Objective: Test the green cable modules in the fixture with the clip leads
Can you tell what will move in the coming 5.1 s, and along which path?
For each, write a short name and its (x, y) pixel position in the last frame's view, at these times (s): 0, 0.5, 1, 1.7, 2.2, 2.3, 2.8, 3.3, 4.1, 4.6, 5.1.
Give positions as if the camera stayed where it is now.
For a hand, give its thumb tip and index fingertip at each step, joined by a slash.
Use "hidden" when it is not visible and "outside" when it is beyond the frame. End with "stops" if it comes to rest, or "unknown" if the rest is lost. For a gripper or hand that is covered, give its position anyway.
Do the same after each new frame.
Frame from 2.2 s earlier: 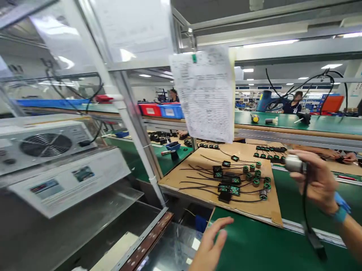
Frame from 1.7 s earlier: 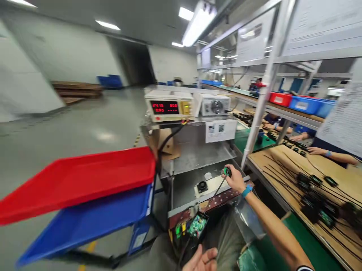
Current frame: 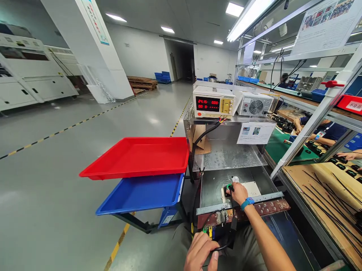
right hand: (229, 191)/(232, 188) (232, 193)/(233, 191) (227, 219)/(223, 227) (225, 258)/(223, 262) (214, 270)/outside (214, 261)/(215, 267) (211, 238)/(212, 248) (212, 238)/(213, 247) (211, 237)/(212, 246) stops

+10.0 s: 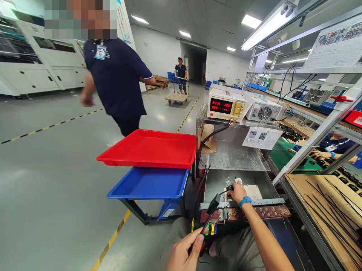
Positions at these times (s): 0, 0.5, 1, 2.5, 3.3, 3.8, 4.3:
right hand: (232, 191)/(233, 188) (228, 217)/(222, 226) (232, 226)/(229, 234) (216, 227)/(216, 234) (216, 228)/(214, 233) stops

